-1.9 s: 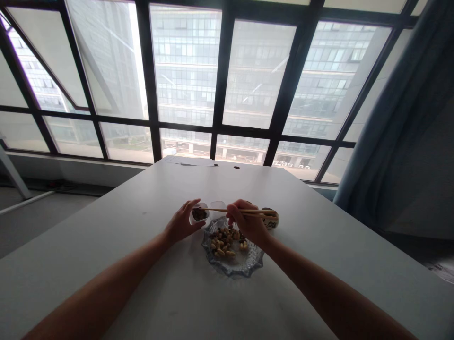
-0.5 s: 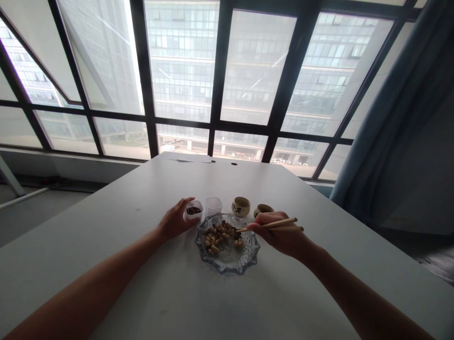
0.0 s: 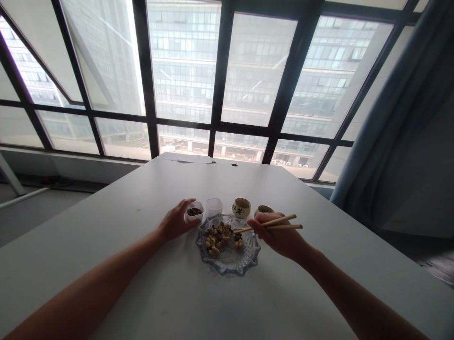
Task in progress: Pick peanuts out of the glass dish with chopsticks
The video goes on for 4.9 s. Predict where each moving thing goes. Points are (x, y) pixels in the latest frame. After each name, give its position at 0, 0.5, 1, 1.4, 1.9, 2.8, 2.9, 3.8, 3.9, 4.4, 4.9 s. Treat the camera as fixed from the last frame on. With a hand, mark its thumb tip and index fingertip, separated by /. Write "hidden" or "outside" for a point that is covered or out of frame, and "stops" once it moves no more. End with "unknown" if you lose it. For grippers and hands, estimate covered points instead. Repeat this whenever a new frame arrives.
pair of wooden chopsticks: (267, 226) (266, 229) (270, 220) (271, 216) (276, 207) (281, 204) (282, 204) (268, 209) (255, 208) (277, 210) (273, 213)
clear plastic cup of raisins: (214, 208) (214, 208) (214, 208) (214, 208) (214, 208) (214, 208) (214, 208) (220, 201) (219, 200) (219, 205) (217, 206)
dark raisin: hidden hidden hidden hidden (231, 215) (232, 206) (233, 206) (224, 196) hidden hidden hidden
left hand: (198, 219)/(196, 201) (198, 220)/(196, 201) (198, 220)/(196, 201) (198, 220)/(196, 202) (198, 220)/(196, 202) (195, 216)/(193, 199) (197, 212)/(195, 196) (218, 209)/(222, 190) (219, 209)/(222, 190) (221, 210)/(219, 192) (200, 204)/(194, 189)
right hand: (247, 222)/(260, 237) (248, 223)/(260, 240) (255, 211)/(258, 227) (260, 205)/(262, 221) (276, 190)/(273, 205) (283, 189)/(277, 203) (283, 189)/(277, 202) (255, 199)/(252, 209) (244, 202)/(246, 213) (264, 197)/(265, 218) (260, 202)/(261, 221)

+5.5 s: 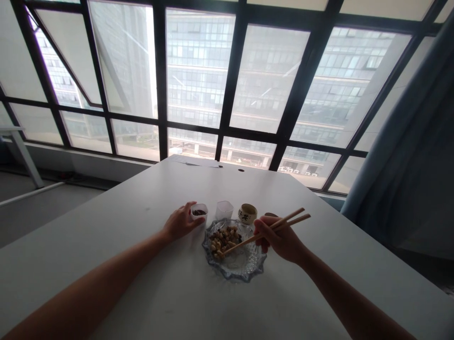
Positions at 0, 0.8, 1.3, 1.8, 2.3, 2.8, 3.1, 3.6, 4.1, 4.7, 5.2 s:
pair of wooden chopsticks: (265, 233) (264, 237) (261, 242) (263, 241) (276, 214) (283, 214) (285, 218) (258, 214) (274, 227) (262, 223) (255, 235)
small dark seed: hidden hidden hidden hidden (234, 215) (236, 213) (234, 214) (208, 206) hidden hidden hidden
right hand: (254, 222)/(256, 237) (245, 231)/(251, 242) (244, 235)/(251, 249) (244, 232)/(249, 247) (271, 201)/(270, 213) (274, 200)/(270, 213) (272, 204)/(268, 217) (245, 201)/(240, 215) (258, 209)/(267, 232) (245, 216)/(251, 230) (235, 230)/(244, 242)

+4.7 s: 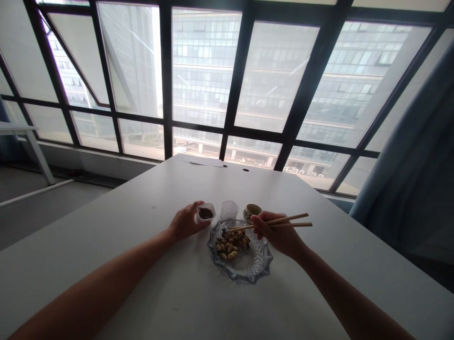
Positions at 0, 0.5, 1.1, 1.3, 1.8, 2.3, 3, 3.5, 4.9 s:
pair of wooden chopsticks: (269, 224) (261, 236) (273, 213) (274, 213) (280, 212) (286, 209) (284, 222) (283, 217) hidden
clear plastic cup of seeds: (206, 213) (204, 212) (204, 212) (204, 212) (204, 212) (204, 223) hidden hidden (205, 212)
clear plastic cup of raisins: (229, 211) (229, 211) (229, 211) (229, 211) (229, 211) (229, 211) (237, 205) (232, 210) (230, 209)
dark raisin: hidden hidden (226, 216) (227, 215) (232, 207) (238, 203) hidden hidden hidden
left hand: (208, 221)/(204, 204) (207, 219)/(201, 202) (207, 219)/(201, 203) (206, 219)/(201, 203) (207, 220)/(203, 203) (223, 211)/(220, 194) (237, 216)/(242, 192) (236, 215)/(233, 196) (208, 215)/(203, 204)
right hand: (252, 217)/(257, 231) (241, 231)/(250, 243) (267, 203)/(265, 214) (268, 201)/(266, 212) (273, 200)/(269, 210) (278, 198)/(274, 208) (268, 211)/(268, 219) (272, 204)/(269, 222) unknown

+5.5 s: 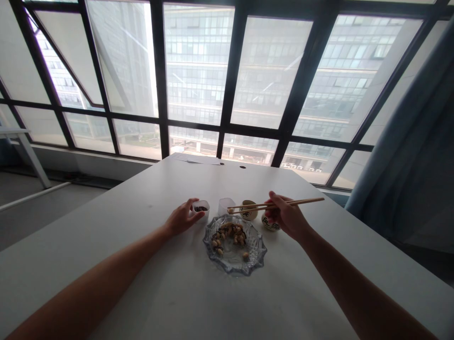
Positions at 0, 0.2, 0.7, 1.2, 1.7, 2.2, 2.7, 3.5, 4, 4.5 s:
pair of wooden chopsticks: (275, 205) (275, 204) (277, 208) (288, 201) (332, 191) (329, 194) (327, 197) (277, 223) (270, 219) (266, 222)
small pale nut: (231, 210) (231, 209) (228, 211) (238, 197) (274, 189) (281, 200) (285, 210) hidden hidden hidden
left hand: (203, 212)/(199, 201) (204, 213)/(199, 200) (202, 216)/(198, 200) (203, 215)/(197, 198) (259, 218)/(255, 201) (254, 220)/(251, 202) (281, 231)/(272, 211) (218, 197)/(213, 192) (203, 205)/(201, 198) (205, 207)/(200, 198)
right hand: (267, 191)/(266, 204) (267, 190)/(268, 202) (265, 196)/(262, 209) (279, 186)/(274, 199) (315, 175)/(309, 189) (309, 180)/(309, 195) (307, 186)/(311, 201) (261, 219)/(270, 233) (251, 214)/(259, 228) (249, 220)/(258, 234)

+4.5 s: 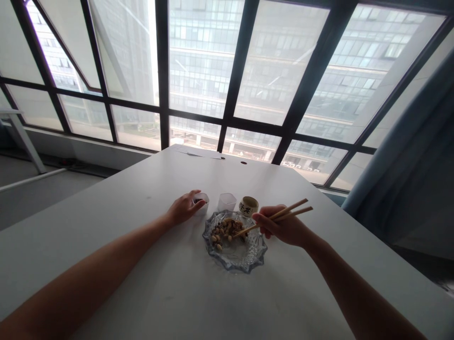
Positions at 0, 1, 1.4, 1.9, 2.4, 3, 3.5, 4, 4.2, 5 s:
pair of wooden chopsticks: (270, 221) (294, 251) (301, 259) (297, 257) (297, 257) (252, 208) (262, 231) (273, 222) (268, 226) (280, 205)
small dark seed: hidden hidden hidden (240, 237) (240, 237) (205, 196) hidden hidden hidden hidden
left hand: (205, 201)/(200, 192) (205, 201)/(201, 193) (206, 208)/(199, 192) (206, 210)/(199, 195) (204, 214)/(203, 195) stops
right hand: (253, 217)/(260, 232) (294, 235)/(285, 247) (301, 242)/(284, 250) (295, 240)/(281, 250) (294, 239)/(281, 250) (241, 196)/(236, 206) (243, 223)/(248, 240) (252, 215)/(256, 231) (247, 220)/(253, 236) (275, 191)/(273, 204)

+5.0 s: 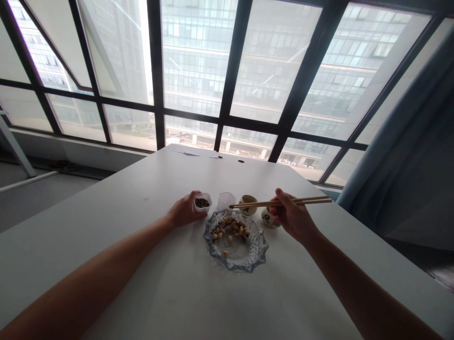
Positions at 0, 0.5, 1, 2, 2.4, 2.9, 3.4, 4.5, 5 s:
pair of wooden chopsticks: (280, 203) (289, 207) (291, 201) (286, 207) (280, 210) (266, 218) (279, 211) (264, 230) (270, 210)
clear plastic cup of seeds: (202, 203) (202, 203) (202, 201) (211, 201) (211, 201) (211, 201) (206, 203) stops
dark raisin: (231, 207) (235, 204) (238, 198) (242, 191) hidden hidden hidden hidden hidden
left hand: (204, 214)/(202, 194) (204, 214)/(202, 194) (207, 210)/(200, 190) (232, 207)/(232, 188) (232, 206)/(231, 188) (211, 196)/(207, 188) (206, 204)/(200, 192) stops
right hand: (276, 189)/(273, 202) (273, 194)/(271, 207) (284, 187)/(278, 199) (277, 196)/(270, 205) (274, 198)/(266, 208) (259, 206)/(258, 222) (265, 200)/(263, 215) (245, 222)/(250, 238) (267, 196)/(262, 208)

